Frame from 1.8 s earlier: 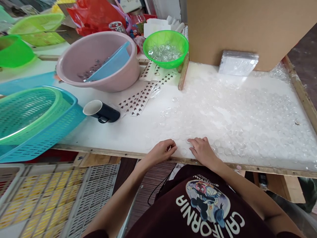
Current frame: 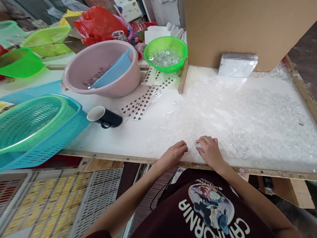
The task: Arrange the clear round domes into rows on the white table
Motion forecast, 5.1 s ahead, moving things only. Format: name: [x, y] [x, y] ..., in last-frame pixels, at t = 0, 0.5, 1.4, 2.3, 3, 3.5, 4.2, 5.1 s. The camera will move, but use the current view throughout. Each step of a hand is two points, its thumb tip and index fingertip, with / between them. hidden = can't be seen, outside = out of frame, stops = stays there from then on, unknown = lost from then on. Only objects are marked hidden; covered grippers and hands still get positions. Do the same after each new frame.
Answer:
left hand: [184, 150]/[187, 153] [186, 153]/[190, 155] [176, 140]/[181, 133] [193, 149]/[195, 144] [194, 156]/[196, 156] [195, 157]/[196, 153] [196, 151]/[200, 146] [200, 151]/[203, 147]
right hand: [198, 147]/[196, 144] [196, 146]/[195, 146] [202, 143]/[201, 139] [199, 146]/[196, 142] [198, 142]/[196, 142] [202, 138]/[200, 135] [206, 136]/[203, 135] [208, 138]/[206, 137]

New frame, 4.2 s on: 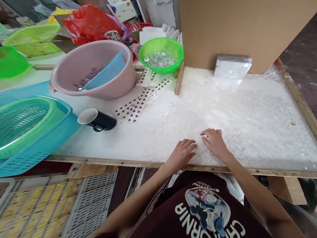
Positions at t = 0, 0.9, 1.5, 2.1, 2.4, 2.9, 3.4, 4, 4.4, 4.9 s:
left hand: [193, 152]/[197, 148] [197, 153]/[200, 148] [193, 152]/[197, 148] [193, 153]/[197, 147] [193, 152]/[198, 146] [184, 155]/[189, 151] [186, 155]/[192, 150] [194, 157]/[196, 154] [194, 158]/[196, 154] [171, 140]/[169, 137]
right hand: [203, 137]/[199, 137] [205, 140]/[203, 138] [203, 148]/[201, 146] [202, 141]/[199, 142] [203, 148]/[199, 147] [202, 146]/[199, 146] [199, 160]/[196, 160] [198, 158]/[199, 154] stops

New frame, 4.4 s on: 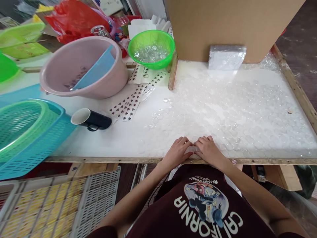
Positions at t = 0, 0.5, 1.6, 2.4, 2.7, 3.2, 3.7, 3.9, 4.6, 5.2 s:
left hand: [190, 151]/[192, 148] [166, 135]/[164, 133] [180, 141]/[181, 136] [177, 143]/[177, 141] [177, 142]/[177, 141] [179, 138]/[179, 137] [196, 147]/[198, 145] [199, 151]/[202, 146] [198, 147]/[202, 142] [190, 146]/[195, 142]
right hand: [195, 151]/[194, 147] [194, 153]/[193, 148] [203, 143]/[198, 143] [201, 146]/[199, 143] [201, 143]/[201, 142] [204, 137]/[201, 137] [204, 135]/[200, 134] [207, 138]/[202, 138] [208, 138]/[204, 134] [218, 117]/[217, 114]

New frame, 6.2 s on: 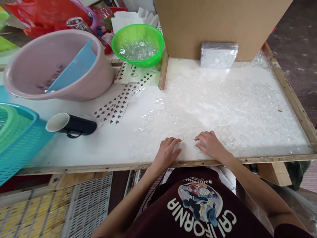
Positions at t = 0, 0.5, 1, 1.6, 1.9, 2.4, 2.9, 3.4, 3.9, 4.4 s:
left hand: [179, 148]/[181, 142] [196, 149]/[199, 144] [178, 153]/[182, 148] [168, 152]/[171, 150] [167, 152]/[168, 153] [192, 154]/[195, 150] [192, 155]/[193, 151] [190, 155]/[191, 152] [190, 153]/[190, 155] [188, 154]/[187, 154]
right hand: [196, 144]/[194, 143] [205, 144]/[201, 144] [194, 154]/[192, 153] [199, 155]/[195, 154] [195, 152]/[192, 151] [204, 148]/[200, 147] [198, 142]/[195, 142] [206, 143]/[203, 144] [207, 142]/[204, 142] [206, 141]/[202, 140]

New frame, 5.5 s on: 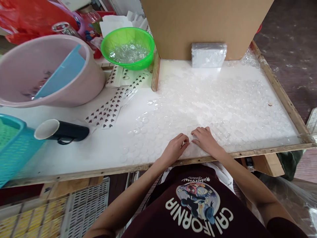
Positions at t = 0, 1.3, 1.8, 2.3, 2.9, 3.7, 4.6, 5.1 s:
left hand: [187, 143]/[188, 144] [190, 134]/[193, 135] [189, 139]/[195, 140] [188, 136]/[194, 137] [185, 141]/[190, 140] [189, 145]/[193, 144] [190, 145]/[193, 144] [190, 141]/[192, 140]
right hand: [193, 139]/[191, 136] [206, 126]/[202, 126] unknown

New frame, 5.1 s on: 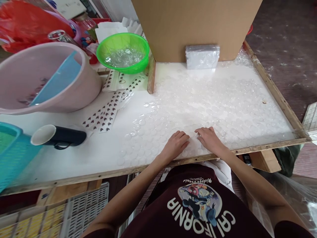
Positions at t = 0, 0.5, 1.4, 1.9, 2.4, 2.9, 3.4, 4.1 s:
left hand: [187, 141]/[189, 140] [184, 137]/[187, 135] [187, 141]/[191, 139] [195, 146]/[195, 141] [190, 143]/[193, 139] [182, 146]/[188, 140] [185, 150]/[191, 143] [194, 146]/[197, 144]
right hand: [199, 136]/[194, 134] [198, 151]/[196, 150] [197, 142]/[193, 140] [200, 145]/[195, 141] [203, 146]/[195, 143] [203, 143]/[198, 142] [210, 142]/[206, 140] [203, 139]/[200, 137]

